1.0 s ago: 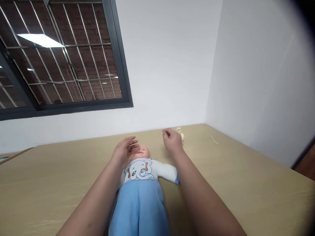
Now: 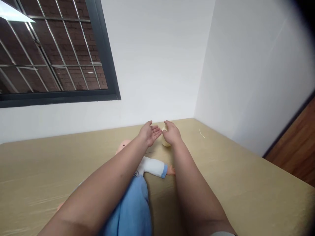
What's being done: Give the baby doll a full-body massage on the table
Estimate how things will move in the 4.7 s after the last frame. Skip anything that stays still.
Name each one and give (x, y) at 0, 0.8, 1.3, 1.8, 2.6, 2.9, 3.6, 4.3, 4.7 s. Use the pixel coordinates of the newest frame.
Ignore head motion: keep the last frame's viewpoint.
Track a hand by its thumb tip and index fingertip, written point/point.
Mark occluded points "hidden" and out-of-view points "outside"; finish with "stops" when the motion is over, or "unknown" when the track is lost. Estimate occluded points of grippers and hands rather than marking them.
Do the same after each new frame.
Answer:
baby doll in white top and blue trousers: (135, 189) (135, 189) (135, 189) (135, 189) (135, 189) (135, 189) (122, 192) (130, 179) (129, 190)
left hand: (151, 122)/(158, 126) (82, 142)/(107, 139) (72, 140)/(99, 135) (84, 143)/(107, 140) (78, 143)/(101, 139) (94, 143)/(105, 142) (115, 169)/(121, 163) (116, 228)/(135, 194) (118, 173)/(127, 162)
right hand: (165, 130)/(165, 121) (54, 214)/(81, 159) (46, 227)/(74, 162) (67, 198)/(92, 155) (61, 208)/(86, 161) (83, 186)/(83, 176) (115, 216)/(109, 180) (137, 166)/(133, 157) (134, 167)/(132, 157)

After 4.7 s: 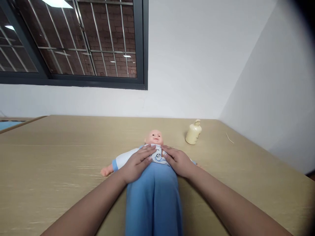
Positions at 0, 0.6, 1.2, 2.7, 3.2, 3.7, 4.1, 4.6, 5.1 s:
baby doll in white top and blue trousers: (155, 176) (153, 169) (155, 175) (152, 176) (154, 174) (156, 175) (154, 174) stops
left hand: (151, 159)/(157, 150) (147, 154)/(151, 147) (147, 155)/(150, 147) (148, 154)/(151, 146) (148, 156)/(149, 147) (157, 172)/(161, 153) (148, 152)/(149, 145) (147, 154)/(150, 146) (139, 157)/(144, 147)
right hand: (164, 156)/(160, 147) (151, 226)/(137, 190) (165, 157)/(159, 147) (155, 189)/(145, 169) (165, 154)/(160, 146) (164, 156)/(159, 147) (164, 155)/(159, 147) (156, 179)/(148, 159) (173, 160)/(171, 154)

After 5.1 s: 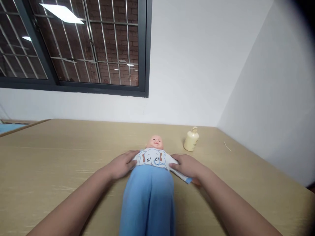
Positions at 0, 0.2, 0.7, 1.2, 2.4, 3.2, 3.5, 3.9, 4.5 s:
baby doll in white top and blue trousers: (152, 177) (151, 177) (152, 176) (151, 175) (151, 172) (153, 177) (155, 182) (156, 183) (155, 170)
left hand: (138, 162)/(143, 153) (120, 173)/(126, 163) (114, 162)/(119, 155) (128, 148)/(130, 149) (130, 152)/(126, 147) unknown
right hand: (171, 165)/(169, 160) (188, 182)/(184, 171) (192, 169)/(189, 163) (182, 150)/(178, 146) (176, 148)/(177, 145) (173, 153)/(173, 151) (170, 164)/(168, 160) (171, 165)/(168, 161) (178, 148)/(177, 147)

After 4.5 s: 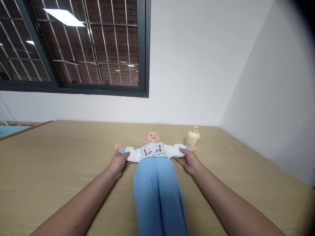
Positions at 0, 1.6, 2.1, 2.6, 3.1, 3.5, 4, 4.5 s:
baby doll in white top and blue trousers: (156, 170) (156, 180) (154, 173) (154, 179) (158, 183) (155, 174) (155, 167) (157, 175)
right hand: (179, 149)/(178, 147) (174, 159)/(175, 156) (178, 150)/(176, 148) (173, 159)/(173, 156) (172, 165)/(169, 160) (173, 159)/(172, 158) (177, 151)/(175, 147) (170, 162)/(171, 160)

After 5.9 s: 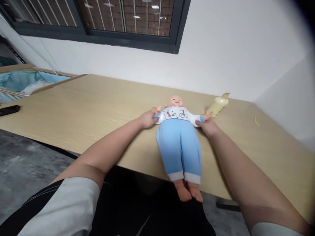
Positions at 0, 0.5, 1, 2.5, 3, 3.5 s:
right hand: (194, 122)/(194, 118) (196, 120)/(198, 117) (190, 116)/(193, 112) (200, 117)/(200, 115) (190, 120)/(190, 119) (193, 122)/(193, 118)

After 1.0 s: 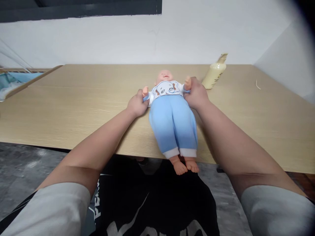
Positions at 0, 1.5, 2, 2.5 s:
baby doll in white top and blue trousers: (171, 111) (169, 115) stops
left hand: (150, 101)/(146, 94) (142, 94)/(142, 91) (154, 98)/(153, 96) (154, 98)/(152, 96)
right hand: (182, 90)/(186, 85) (194, 90)/(194, 88) (183, 96)/(183, 95) (186, 96)/(186, 93)

